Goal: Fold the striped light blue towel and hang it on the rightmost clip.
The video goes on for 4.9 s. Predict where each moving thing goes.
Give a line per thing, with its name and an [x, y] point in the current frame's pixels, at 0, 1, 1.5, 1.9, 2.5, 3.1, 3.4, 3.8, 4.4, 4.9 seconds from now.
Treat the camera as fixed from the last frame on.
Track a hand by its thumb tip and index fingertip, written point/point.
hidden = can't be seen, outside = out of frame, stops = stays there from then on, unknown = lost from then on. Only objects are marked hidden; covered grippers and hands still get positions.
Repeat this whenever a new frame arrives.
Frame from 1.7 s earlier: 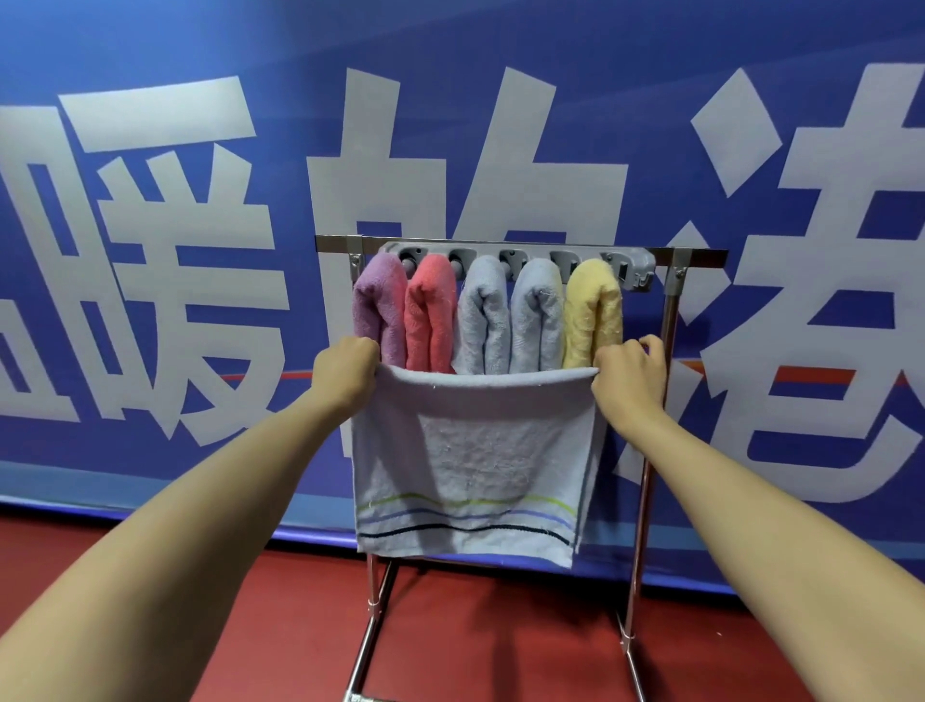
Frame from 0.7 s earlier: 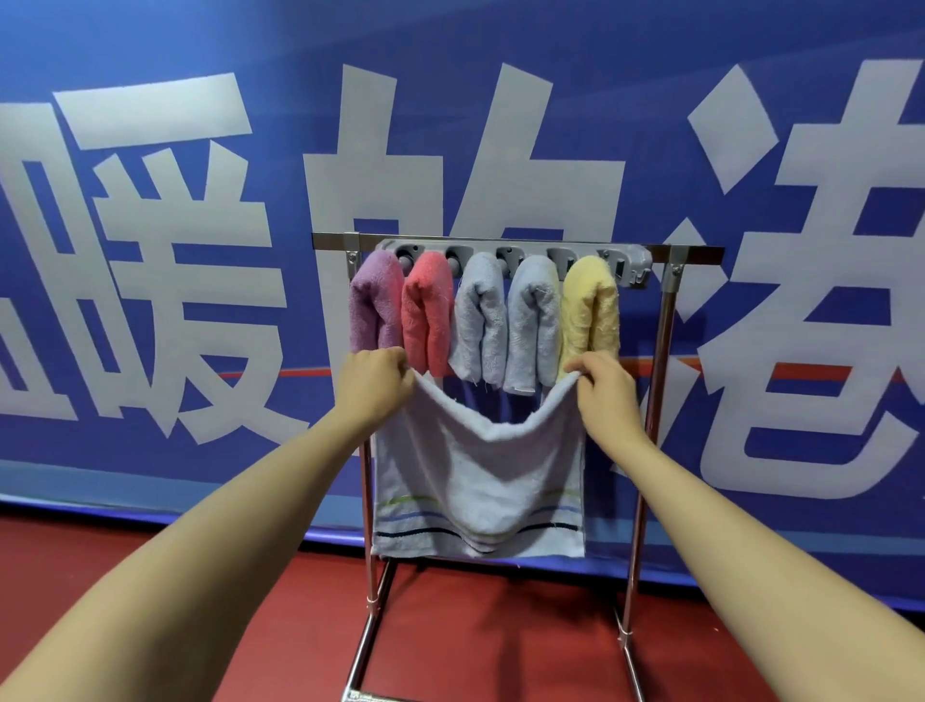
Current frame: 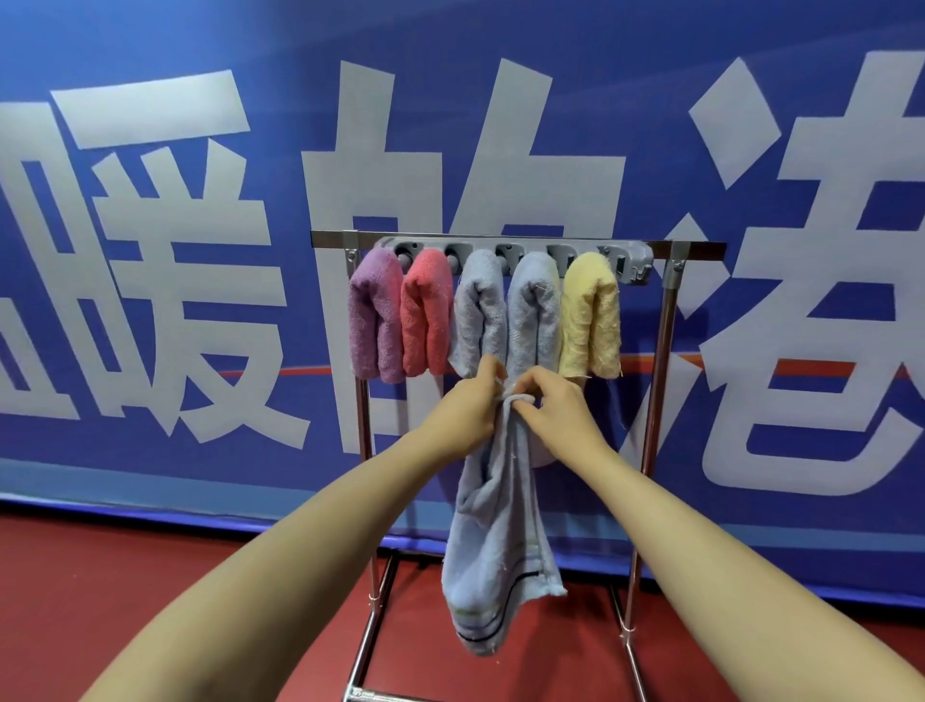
striped light blue towel: [496, 524] [532, 476] [490, 452] [495, 475] [497, 469] [529, 500] [528, 491] [480, 474] [515, 491] [512, 471]
left hand: [496, 398]/[498, 379] [480, 429]/[472, 440] [452, 366]/[443, 366] [432, 365]/[440, 362] [485, 356]/[453, 358] [504, 386]/[523, 370] [502, 383]/[504, 374] [483, 382]/[500, 373] [483, 406]/[484, 393] [495, 378]/[481, 350]
right hand: [518, 399]/[515, 397] [548, 351]/[553, 359] [565, 363]/[563, 361] [553, 371]/[549, 370] [513, 368]/[519, 361] [516, 376]/[517, 377] [534, 388]/[517, 390] [534, 402]/[531, 381] [534, 395]/[532, 389] [540, 360]/[541, 356]

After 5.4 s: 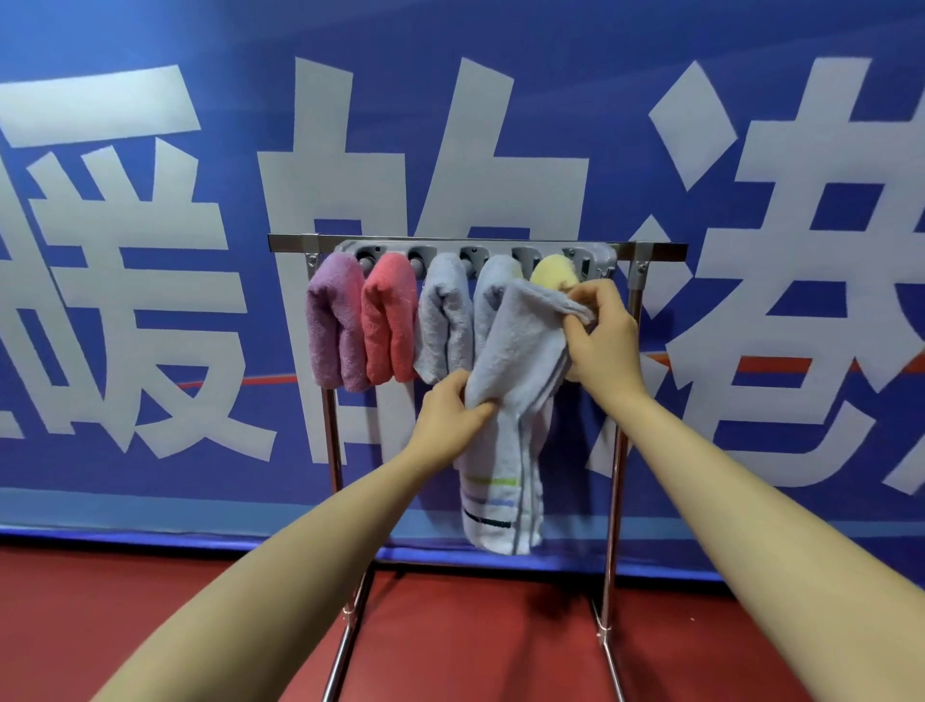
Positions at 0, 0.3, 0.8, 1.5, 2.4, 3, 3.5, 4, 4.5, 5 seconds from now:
striped light blue towel: [509, 410] [468, 442] [485, 431] [603, 336] [594, 323] [591, 325] [594, 317] [599, 316] [599, 320] [602, 309]
left hand: [491, 403]/[480, 400] [476, 368]/[469, 356] [481, 353]/[486, 352] [609, 268]/[598, 258] [605, 276]/[605, 255] [598, 285]/[595, 271] [530, 312]/[551, 303] [558, 291]/[569, 272] [573, 282]/[578, 265] [572, 307]/[565, 276]
right hand: [570, 312]/[567, 299] [533, 397]/[516, 348] [535, 365]/[518, 345] [676, 269]/[673, 247] [618, 308]/[630, 264] [616, 300]/[618, 279] [614, 320]/[629, 300] [585, 322]/[615, 302] [593, 286]/[616, 257] [591, 324]/[624, 289]

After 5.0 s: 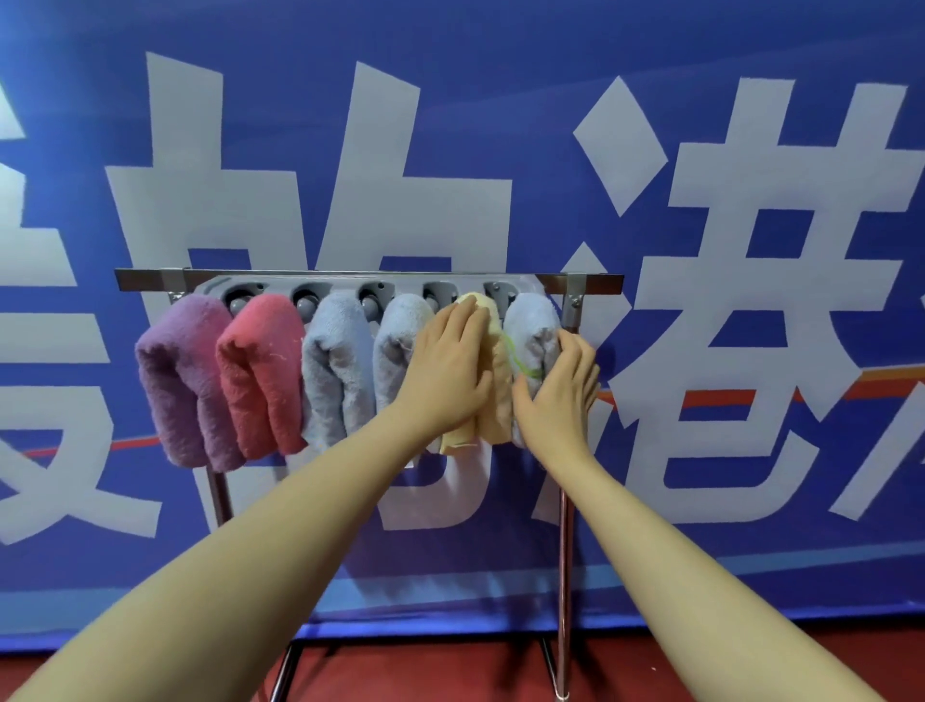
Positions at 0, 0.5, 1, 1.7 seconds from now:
left hand: [487, 363]/[482, 321] [319, 418]/[316, 389] [258, 369]/[274, 347] [219, 307]/[249, 282]
right hand: [517, 376]/[553, 334] [386, 399]/[373, 365] [321, 393]/[342, 379] [284, 333]/[282, 326]

